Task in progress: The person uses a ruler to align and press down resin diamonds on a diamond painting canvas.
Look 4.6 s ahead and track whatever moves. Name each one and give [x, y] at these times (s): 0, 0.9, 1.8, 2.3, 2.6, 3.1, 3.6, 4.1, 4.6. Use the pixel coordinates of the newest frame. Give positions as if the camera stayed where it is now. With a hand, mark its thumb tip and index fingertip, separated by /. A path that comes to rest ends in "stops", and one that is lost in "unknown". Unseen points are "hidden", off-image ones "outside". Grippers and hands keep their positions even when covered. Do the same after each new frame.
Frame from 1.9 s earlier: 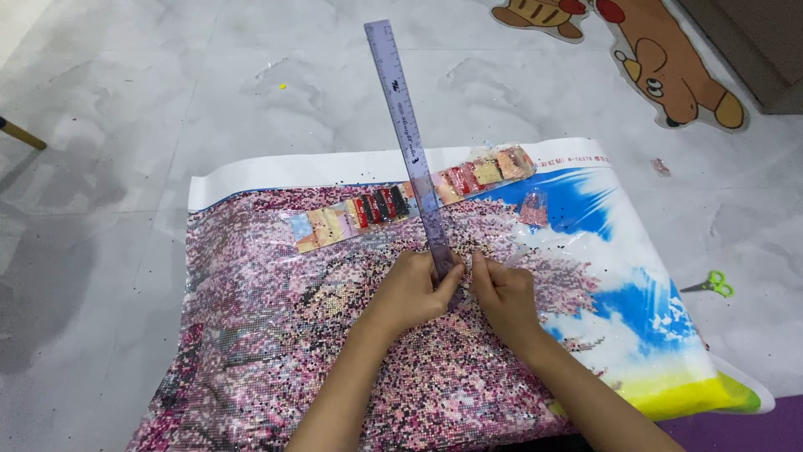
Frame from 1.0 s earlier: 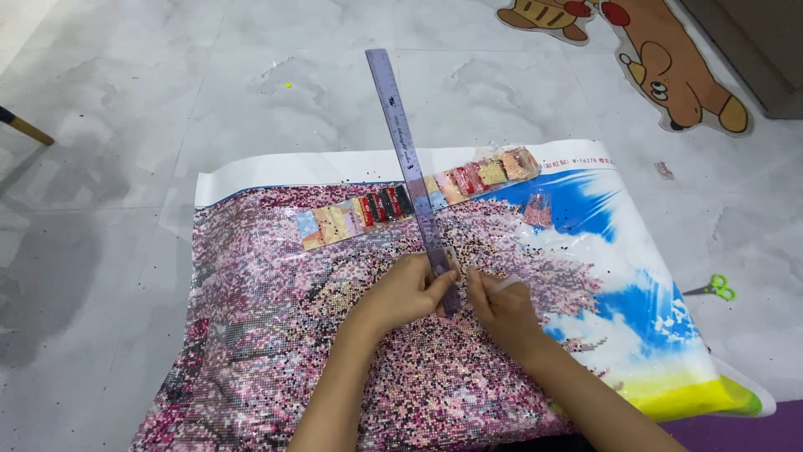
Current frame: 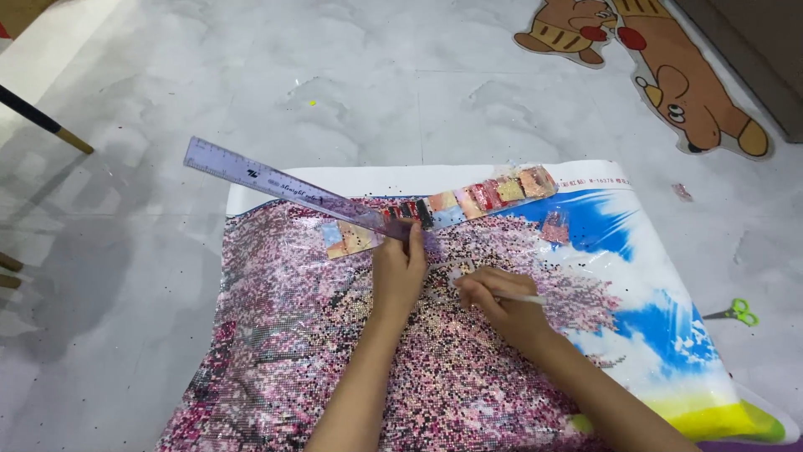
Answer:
translucent purple ruler: [314, 197] [339, 200] [352, 189] [392, 192] [399, 194] [401, 194] [402, 194] [328, 202] [332, 198]
white diamond applicator pen: [502, 293] [511, 225] [524, 218] [528, 246] [524, 252] [527, 248] [525, 248] [529, 214] [502, 222]
left hand: [420, 234]/[427, 235] [437, 238]/[440, 231] [451, 247]/[455, 241] [476, 268]/[480, 263] [476, 270]/[478, 266] [477, 272]/[477, 275] [479, 272]/[474, 280] [434, 239]/[445, 242] [434, 239]/[444, 243]
right hand: [465, 282]/[458, 291] [492, 211]/[493, 246] [503, 205]/[492, 238] [513, 234]/[505, 271] [508, 237]/[502, 269] [514, 232]/[504, 263] [506, 238]/[499, 269] [508, 200]/[499, 231] [480, 211]/[482, 247]

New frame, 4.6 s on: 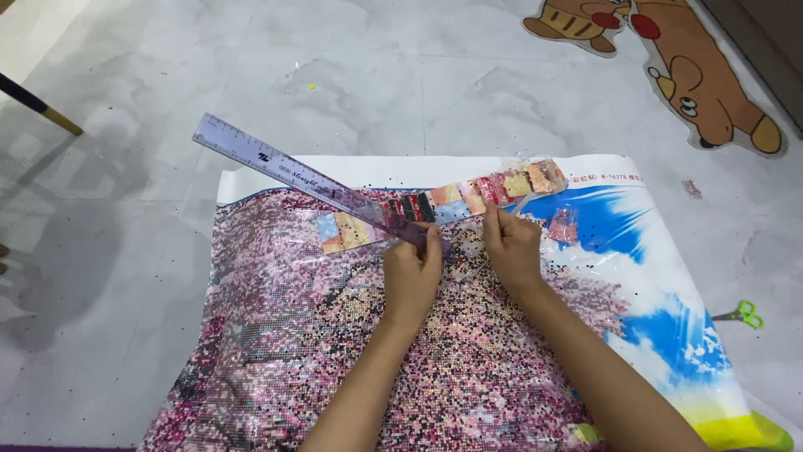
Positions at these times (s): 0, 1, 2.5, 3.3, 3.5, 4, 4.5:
translucent purple ruler: [326, 190] [401, 184] [402, 186] [341, 193] [334, 194] [325, 194] [331, 193]
white diamond applicator pen: [508, 220] [531, 247] [529, 249] [518, 309] [528, 312] [529, 213] [521, 216]
left hand: [436, 236]/[445, 241] [483, 271]/[481, 272] [482, 269]/[479, 276] [446, 244]/[455, 246] [444, 241]/[452, 242] [442, 239]/[447, 238] [441, 236]/[444, 234]
right hand: [485, 208]/[486, 245] [513, 230]/[504, 266] [505, 237]/[501, 269] [491, 280]/[479, 273] [500, 279]/[487, 275] [488, 208]/[486, 233] [494, 208]/[491, 234]

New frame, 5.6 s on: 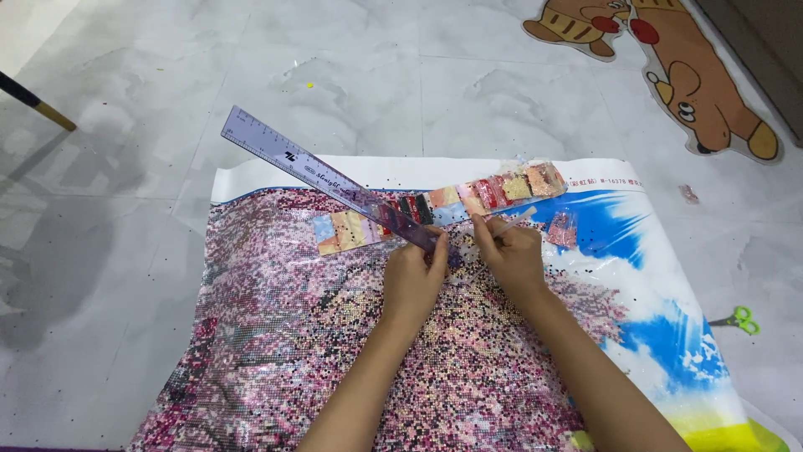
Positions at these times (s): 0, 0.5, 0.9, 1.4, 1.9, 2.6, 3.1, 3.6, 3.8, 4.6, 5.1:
translucent purple ruler: [344, 190] [343, 189] [344, 189] [343, 189] [398, 189] [396, 190] [396, 191] [400, 193] [396, 192] [318, 199] [319, 198]
white diamond applicator pen: [504, 229] [502, 229] [502, 229] [544, 217] [527, 252] [519, 248] [515, 250] [515, 257] [525, 251] [525, 216] [504, 228]
left hand: [446, 242]/[449, 241] [447, 245]/[450, 245] [447, 243]/[448, 242] [457, 245]/[457, 255] [477, 274]/[474, 274] [481, 274]/[471, 281] [479, 274]/[474, 276] [484, 273]/[472, 289] [481, 272]/[477, 278] [430, 237]/[436, 242] [431, 236]/[435, 239]
right hand: [471, 220]/[477, 246] [471, 219]/[480, 245] [470, 219]/[478, 247] [513, 206]/[499, 237] [507, 238]/[503, 273] [493, 244]/[494, 272] [492, 247]/[493, 272] [490, 248]/[492, 267] [498, 246]/[492, 265] [483, 206]/[490, 219] [476, 218]/[480, 247]

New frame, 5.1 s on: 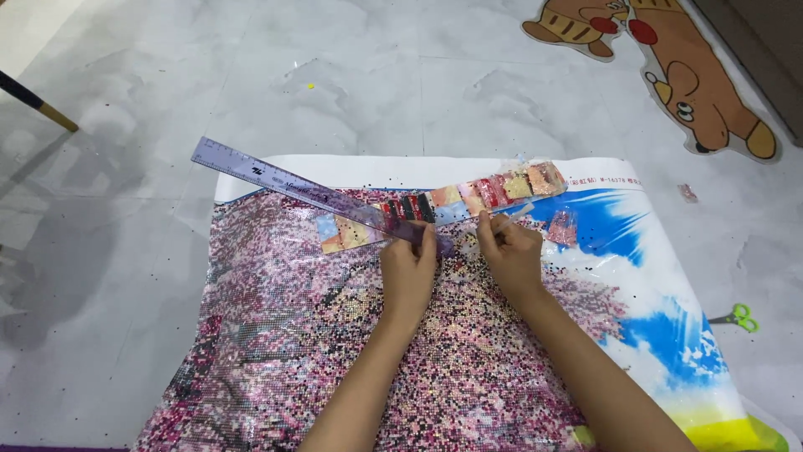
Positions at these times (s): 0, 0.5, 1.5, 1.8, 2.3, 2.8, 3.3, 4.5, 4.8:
translucent purple ruler: [324, 197] [341, 200] [392, 191] [380, 193] [329, 199] [332, 200] [326, 204] [329, 199] [329, 197]
white diamond applicator pen: [506, 226] [570, 228] [529, 258] [531, 256] [526, 261] [521, 260] [545, 224] [526, 222] [515, 224]
left hand: [434, 234]/[438, 237] [462, 243]/[462, 244] [486, 267]/[478, 276] [475, 260]/[471, 267] [442, 237]/[447, 242] [440, 234]/[446, 237] [434, 232]/[439, 230] stops
right hand: [478, 216]/[483, 245] [532, 211]/[526, 239] [500, 252]/[501, 273] [507, 244]/[505, 271] [493, 256]/[497, 270] [491, 254]/[499, 274] [517, 206]/[503, 230] [505, 212]/[488, 240] [495, 215]/[485, 246]

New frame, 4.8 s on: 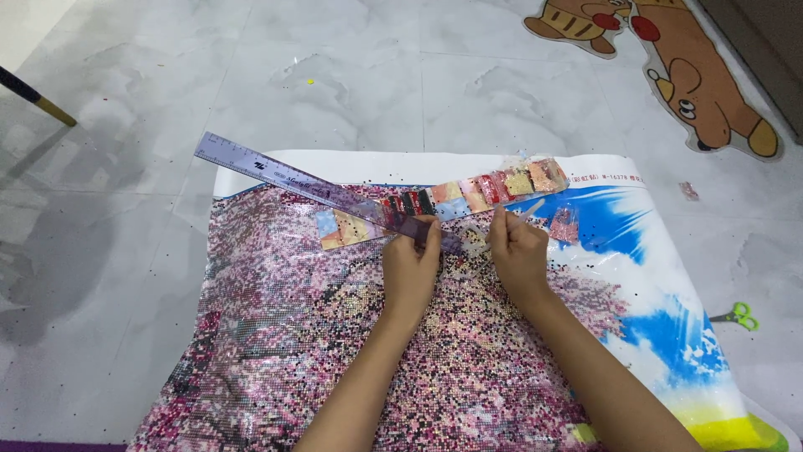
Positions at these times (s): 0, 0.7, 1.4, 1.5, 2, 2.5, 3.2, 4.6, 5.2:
translucent purple ruler: [329, 193] [336, 194] [392, 190] [394, 189] [393, 189] [387, 189] [365, 188] stops
white diamond applicator pen: [517, 221] [551, 229] [532, 248] [531, 248] [529, 248] [534, 239] [554, 241] [537, 247] [525, 249]
left hand: [440, 230]/[442, 228] [451, 235]/[457, 234] [484, 260]/[482, 263] [486, 263]/[483, 263] [483, 260]/[481, 260] [484, 261]/[474, 273] [476, 253]/[473, 262] [468, 248]/[467, 248] [468, 245]/[467, 250]
right hand: [496, 212]/[486, 243] [545, 209]/[524, 236] [517, 233]/[510, 264] [515, 233]/[507, 266] [510, 236]/[502, 262] [512, 234]/[504, 261] [531, 232]/[517, 262] [521, 232]/[508, 266] [501, 242]/[501, 273]

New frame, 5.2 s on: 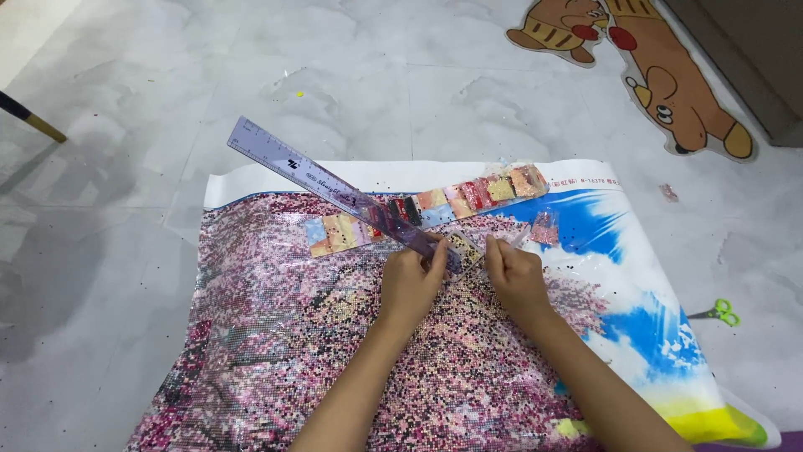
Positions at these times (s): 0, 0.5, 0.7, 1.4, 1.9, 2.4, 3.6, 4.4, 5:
translucent purple ruler: [346, 197] [309, 210] [315, 206] [314, 206] [379, 200] [389, 196] [390, 197] [391, 196] [365, 198]
white diamond applicator pen: [507, 250] [518, 215] [506, 224] [511, 227] [532, 240] [506, 250] [515, 248] [504, 248] [519, 254]
left hand: [451, 248]/[451, 252] [419, 231]/[423, 233] [424, 235]/[426, 236] [424, 237]/[428, 235] [476, 267]/[475, 264] [471, 275]/[472, 275] [469, 270]/[471, 268] [470, 271]/[471, 268] [464, 257]/[469, 267]
right hand: [484, 244]/[485, 274] [490, 208]/[481, 233] [478, 217]/[475, 248] [487, 216]/[479, 249] [511, 230]/[497, 269] [484, 242]/[483, 267] [498, 236]/[490, 267] [482, 239]/[482, 266] [498, 239]/[489, 267]

